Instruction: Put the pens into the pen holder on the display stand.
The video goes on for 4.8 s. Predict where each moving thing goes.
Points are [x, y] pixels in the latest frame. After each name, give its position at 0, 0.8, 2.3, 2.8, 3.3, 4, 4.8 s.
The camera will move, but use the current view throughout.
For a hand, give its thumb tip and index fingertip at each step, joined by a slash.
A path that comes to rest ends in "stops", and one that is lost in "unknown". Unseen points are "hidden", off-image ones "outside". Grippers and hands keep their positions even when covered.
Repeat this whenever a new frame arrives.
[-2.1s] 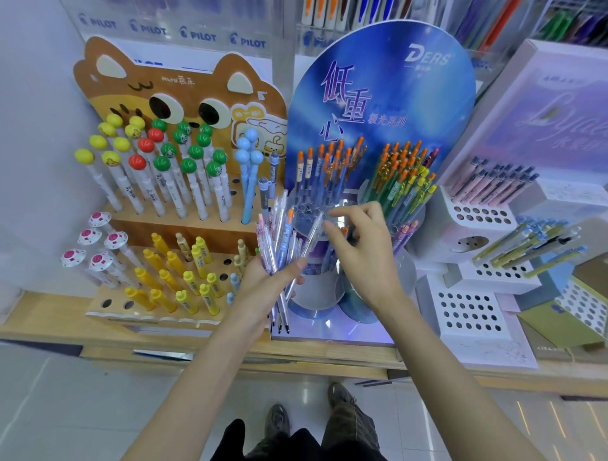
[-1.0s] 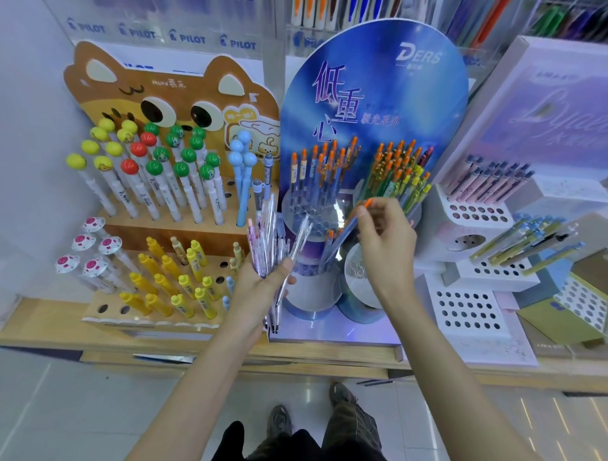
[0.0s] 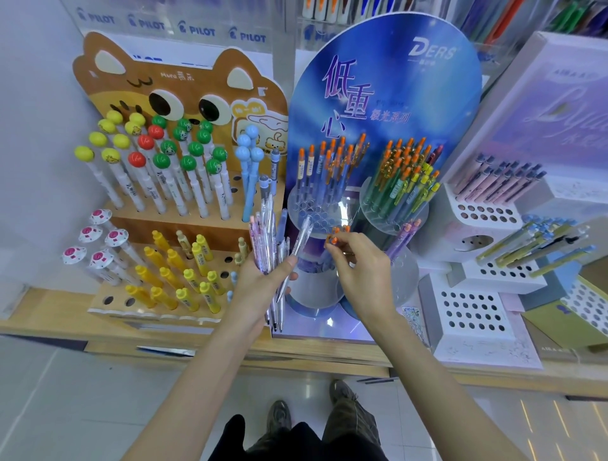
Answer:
bunch of mostly clear pens: [272, 260] [271, 262] [266, 253] [253, 254] [247, 256] [244, 256] [250, 256]
blue pen with orange top: [327, 254] [328, 255] [329, 198] [328, 251] [320, 251] [318, 254] [315, 253]
purple pen with pink top: [257, 252] [257, 251] [252, 244] [234, 244] [227, 248] [224, 246] [229, 246]
left hand: [293, 254]/[285, 244] [291, 254]/[283, 244] [289, 250]/[285, 240] [275, 250]/[267, 239] [270, 252]/[263, 240] [267, 249]/[260, 237] [273, 249]/[267, 237]
right hand: [332, 244]/[332, 239] [335, 244]/[337, 240] [324, 203]/[323, 212] [325, 252]/[330, 253] [312, 252]/[315, 254] [324, 238]/[330, 231] [310, 235]/[322, 234]

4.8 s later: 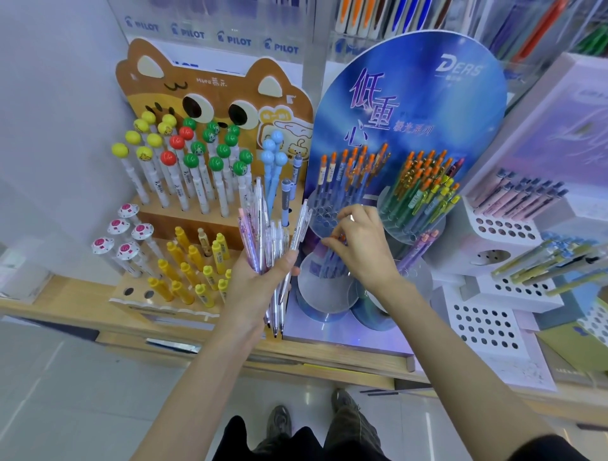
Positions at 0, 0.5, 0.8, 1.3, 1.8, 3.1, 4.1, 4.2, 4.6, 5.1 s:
bunch of mostly clear pens: [270, 257] [271, 255] [275, 257] [295, 258] [328, 272] [333, 285] [336, 283] [336, 285] [348, 291] [457, 305]
purple pen with pink top: [250, 245] [251, 243] [253, 245] [285, 245] [349, 235] [401, 258] stops
clear gel pen: hidden hidden hidden hidden hidden [351, 281] [359, 280] [361, 282] [374, 286] [501, 309]
left hand: [293, 251]/[287, 239] [294, 248]/[286, 235] [297, 251]/[292, 238] [315, 267]/[315, 240] [345, 280]/[345, 265] [347, 280]/[348, 271] [353, 281]/[353, 271] [354, 284]/[355, 274] [369, 290]/[367, 281] [480, 308]/[475, 298]
right hand: [327, 239]/[338, 240] [323, 241]/[341, 242] [325, 242]/[333, 231] [285, 231]/[285, 228] [342, 208]/[352, 221] [404, 245]/[403, 254] [403, 244]/[404, 261] [397, 252]/[400, 272] [422, 272]/[414, 268] [519, 296]/[517, 299]

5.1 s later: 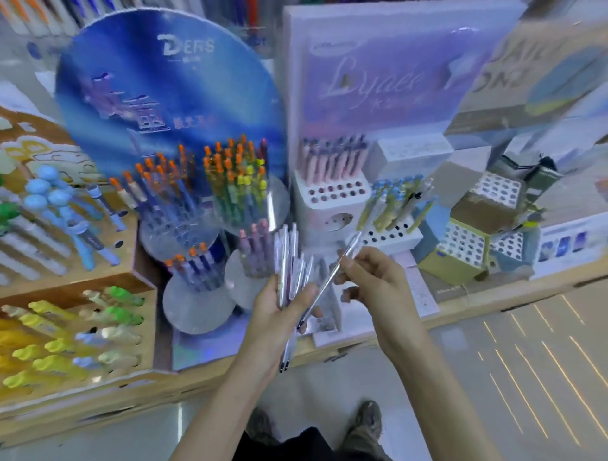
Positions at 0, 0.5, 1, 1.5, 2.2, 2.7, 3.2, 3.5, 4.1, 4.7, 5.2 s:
bunch of mostly clear pens: [292, 290] [434, 265] [430, 236] [436, 230] [461, 233] [434, 241] [432, 239] [432, 237] [441, 233] [434, 234] [439, 239]
clear gel pen: [330, 278] [521, 229] [477, 212] [453, 220] [463, 218] [471, 216] hidden hidden hidden hidden hidden
clear gel pen: hidden hidden hidden hidden [462, 219] [499, 204] [477, 209] [473, 213] [462, 217] [489, 208] hidden
clear gel pen: hidden hidden hidden hidden hidden hidden hidden hidden [448, 223] [503, 204] [474, 221]
left hand: [312, 285]/[308, 276] [448, 255]/[447, 253] [440, 226]/[441, 223] [448, 219]/[444, 216] [478, 224]/[473, 229] [447, 232]/[444, 234] [445, 229]/[442, 229] [445, 227]/[444, 227] [459, 219]/[450, 224] [454, 223]/[448, 225] [452, 225]/[441, 222]
right hand: [341, 260]/[338, 265] [528, 213]/[531, 219] [482, 204]/[485, 202] [458, 214]/[459, 213] [470, 209]/[465, 215] [518, 173]/[516, 172] [492, 199]/[481, 191] [487, 207]/[477, 198] [472, 208]/[466, 199] [505, 188]/[509, 202] [473, 216]/[477, 222]

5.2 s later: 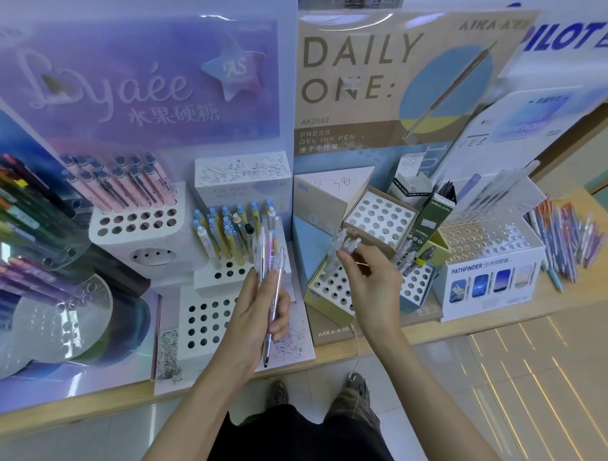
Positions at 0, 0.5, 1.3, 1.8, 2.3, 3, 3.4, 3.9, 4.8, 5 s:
bunch of mostly clear pens: [268, 287] [267, 287] [267, 272] [263, 273] [274, 273] hidden hidden hidden hidden hidden
clear gel pen: [340, 259] [328, 265] hidden hidden hidden hidden hidden hidden hidden hidden
clear gel pen: [275, 306] [276, 301] [293, 287] [328, 266] [326, 267] [326, 264] [326, 264] [326, 264] hidden hidden
clear gel pen: hidden hidden [261, 266] [257, 268] [282, 264] [378, 252] [358, 244] [344, 250] hidden hidden
pink mechanical pencil: hidden [271, 272] [275, 269] [271, 271] [269, 280] [296, 270] [296, 284] [297, 280] [345, 242] [414, 219]
left hand: [278, 271]/[286, 262] [277, 277]/[288, 267] [276, 277]/[292, 275] [268, 273]/[289, 276] [274, 273]/[286, 284] [304, 273]/[313, 268] [305, 276]/[310, 269] [303, 272]/[301, 272] [361, 235]/[349, 235] [426, 215]/[417, 218]
right hand: [340, 254]/[343, 262] [320, 259]/[327, 266] [306, 251]/[309, 259] [331, 264]/[334, 265] [316, 262]/[329, 260] [384, 242]/[389, 245] [363, 231]/[367, 230] [347, 236]/[355, 243] [377, 216]/[377, 193] [425, 187]/[427, 176]

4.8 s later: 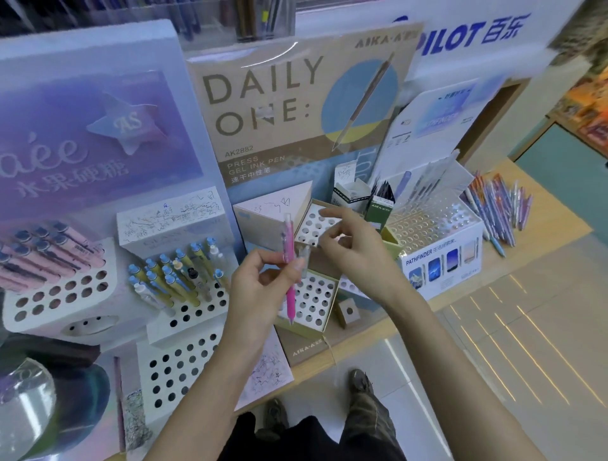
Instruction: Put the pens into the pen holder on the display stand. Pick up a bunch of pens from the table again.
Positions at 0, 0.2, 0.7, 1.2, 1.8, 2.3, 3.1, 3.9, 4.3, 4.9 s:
pink mechanical pencil: [290, 269] [344, 237] [520, 128] outside outside outside outside outside outside hidden
pile of assorted pens: [494, 207] [494, 207] [494, 207] [494, 207] [494, 207] [494, 207] [494, 207] [494, 207] [494, 207] [468, 209]
left hand: [302, 261]/[293, 261] [360, 228]/[352, 233] [530, 116]/[503, 105] outside outside outside outside outside [508, 196]/[509, 183] [497, 201]/[444, 198]
right hand: [318, 234]/[314, 211] [351, 204]/[352, 192] [556, 87]/[569, 76] outside outside outside outside outside [543, 187]/[530, 176] [511, 209]/[518, 200]

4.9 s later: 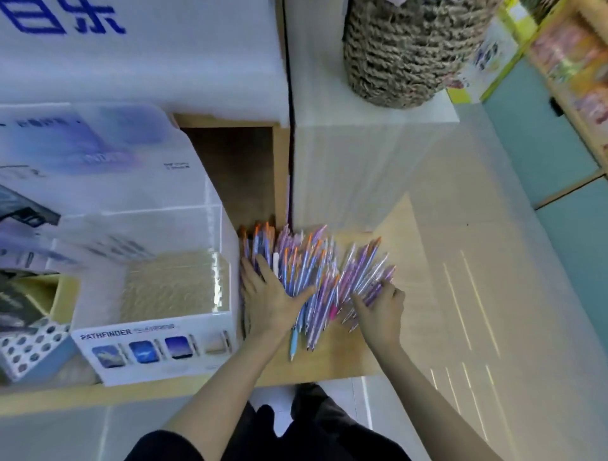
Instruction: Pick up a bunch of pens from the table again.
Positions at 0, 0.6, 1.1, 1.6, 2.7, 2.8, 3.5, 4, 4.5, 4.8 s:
pile of assorted pens: [295, 276] [302, 268] [296, 266] [299, 273] [293, 277] [292, 276] [279, 277] stops
bunch of purple and blue pens: [359, 280] [346, 277] [327, 267] [340, 273] [345, 279] [346, 280] [352, 276] [352, 266] [337, 255] [325, 252]
left hand: [317, 282]/[255, 253] [313, 275]/[256, 246] [306, 264]/[248, 240] [341, 258]/[328, 251] [347, 333]/[318, 309] [358, 332]/[319, 300] [365, 294]/[335, 260] [364, 281]/[343, 266] [352, 269]/[344, 255] [339, 262]/[330, 245]
right hand: [353, 296]/[379, 284] [359, 272]/[389, 266] [314, 261]/[344, 249] [370, 274]/[365, 262] [362, 281]/[361, 291] [377, 282]/[373, 285] [393, 283]/[390, 280] [387, 284]/[382, 282] [375, 290]/[376, 286] [349, 286]/[371, 298]

